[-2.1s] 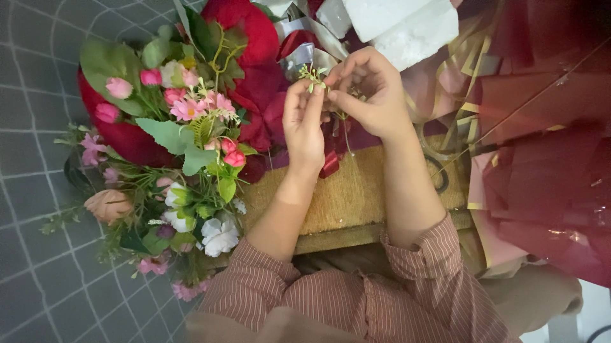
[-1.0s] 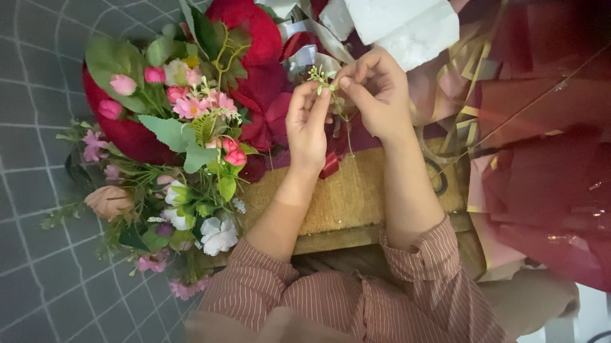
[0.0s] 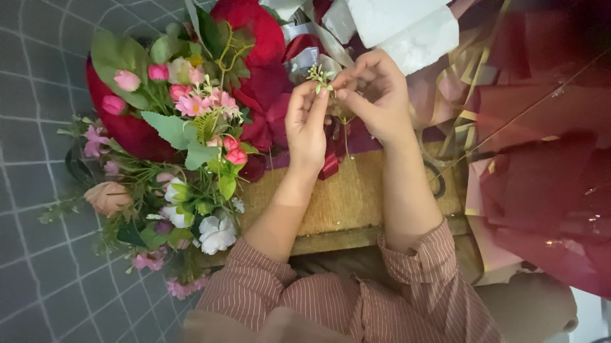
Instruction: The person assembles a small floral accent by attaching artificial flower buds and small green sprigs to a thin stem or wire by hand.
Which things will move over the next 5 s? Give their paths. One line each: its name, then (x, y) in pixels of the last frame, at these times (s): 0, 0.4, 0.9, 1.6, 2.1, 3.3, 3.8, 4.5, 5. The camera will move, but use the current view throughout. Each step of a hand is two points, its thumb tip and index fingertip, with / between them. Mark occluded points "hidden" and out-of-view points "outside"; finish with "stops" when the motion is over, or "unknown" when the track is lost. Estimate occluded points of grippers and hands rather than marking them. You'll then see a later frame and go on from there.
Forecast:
right hand: (336, 89)/(355, 78) (334, 91)/(352, 79) (331, 87)/(358, 80) (341, 78)/(356, 78) (341, 85)/(357, 78) (347, 81)/(366, 81) (349, 78)/(363, 81) (337, 89)/(333, 86) (331, 91)/(333, 87)

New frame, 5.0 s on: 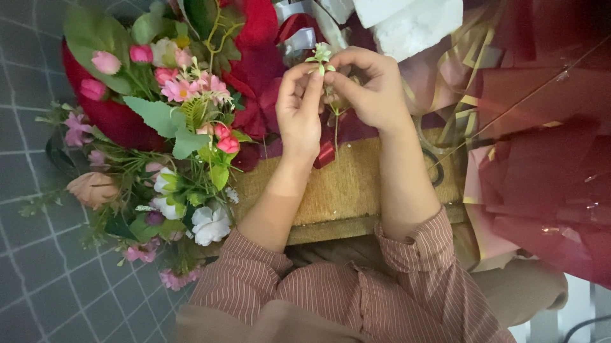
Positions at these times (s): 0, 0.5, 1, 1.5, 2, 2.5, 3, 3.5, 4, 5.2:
left hand: (318, 74)/(317, 70) (322, 77)/(321, 70) (320, 78)/(322, 71) (319, 77)/(320, 72) (319, 77)/(322, 72) (329, 78)/(331, 68) (330, 80)/(337, 76) (318, 80)/(325, 75) (316, 79)/(321, 72) (324, 78)/(328, 72)
right hand: (325, 73)/(327, 69) (336, 62)/(328, 68) (360, 62)/(347, 58) (333, 75)/(330, 64) (328, 72)/(328, 65) (328, 70)/(331, 63) (330, 69)/(328, 65) (323, 81)/(323, 71) (321, 81)/(318, 74) (328, 73)/(327, 69)

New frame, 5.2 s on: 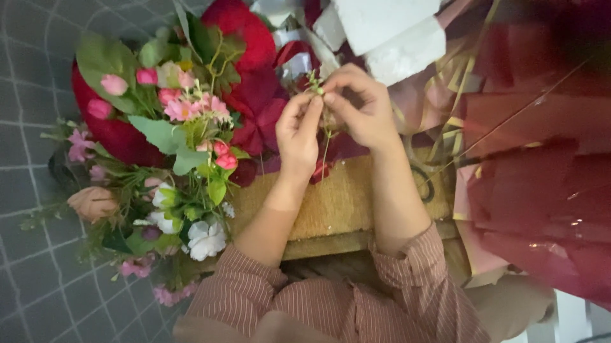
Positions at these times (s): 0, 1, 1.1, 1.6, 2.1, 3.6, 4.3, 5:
right hand: (322, 93)/(322, 90) (322, 95)/(318, 91) (319, 97)/(318, 92) (317, 100)/(315, 91) (323, 98)/(325, 92) (337, 80)/(332, 93) (336, 94)/(328, 91) (324, 96)/(321, 91)

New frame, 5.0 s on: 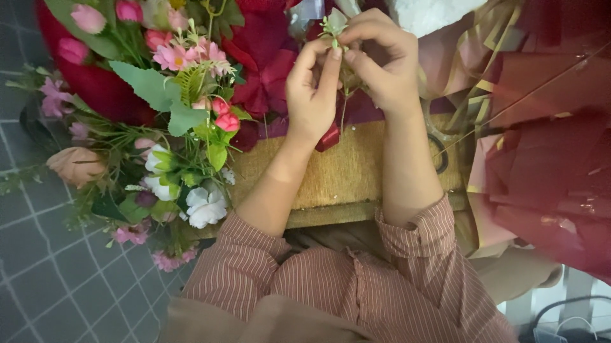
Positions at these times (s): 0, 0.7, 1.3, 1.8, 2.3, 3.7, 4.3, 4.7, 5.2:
left hand: (337, 54)/(343, 46) (343, 56)/(346, 58) (355, 64)/(351, 50) (333, 54)/(332, 48) (332, 54)/(338, 50) (341, 58)/(346, 53) (342, 59)/(345, 50) (345, 58)/(348, 52) (347, 59)/(349, 53)
right hand: (344, 47)/(340, 41) (350, 42)/(347, 45) (358, 33)/(354, 39) (339, 48)/(338, 40) (340, 49)/(336, 40) (348, 38)/(345, 47) (348, 39)/(345, 41) (349, 38)/(347, 43) (356, 32)/(355, 44)

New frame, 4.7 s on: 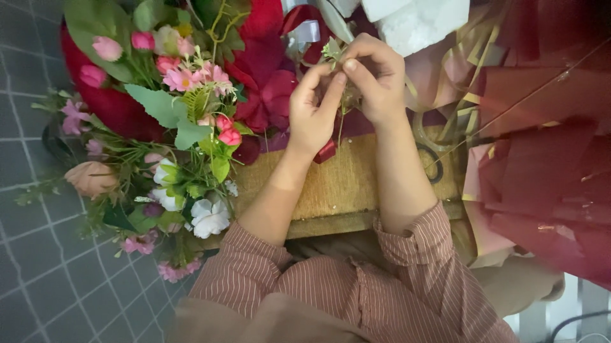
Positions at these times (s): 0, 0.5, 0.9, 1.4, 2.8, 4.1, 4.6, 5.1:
right hand: (346, 59)/(343, 64) (352, 54)/(351, 64) (364, 62)/(349, 62) (349, 68)/(344, 62) (338, 67)/(337, 67) (339, 77)/(338, 73) stops

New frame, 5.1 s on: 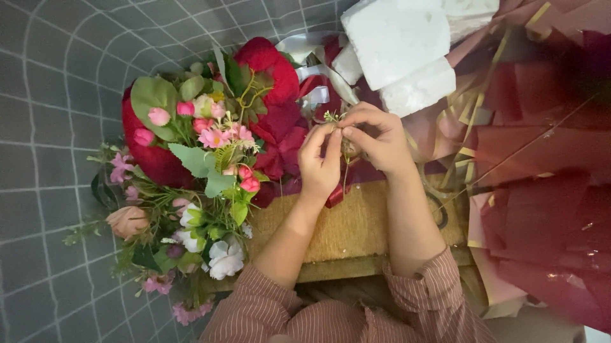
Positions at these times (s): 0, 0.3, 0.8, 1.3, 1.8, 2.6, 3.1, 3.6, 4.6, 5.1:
right hand: (341, 130)/(340, 125) (342, 127)/(340, 126) (343, 123)/(341, 126) (352, 125)/(346, 129) (348, 133)/(358, 122) (344, 125)/(365, 120) (345, 123)/(364, 120) (339, 125)/(363, 120) (336, 133)/(357, 126) (341, 130)/(361, 124)

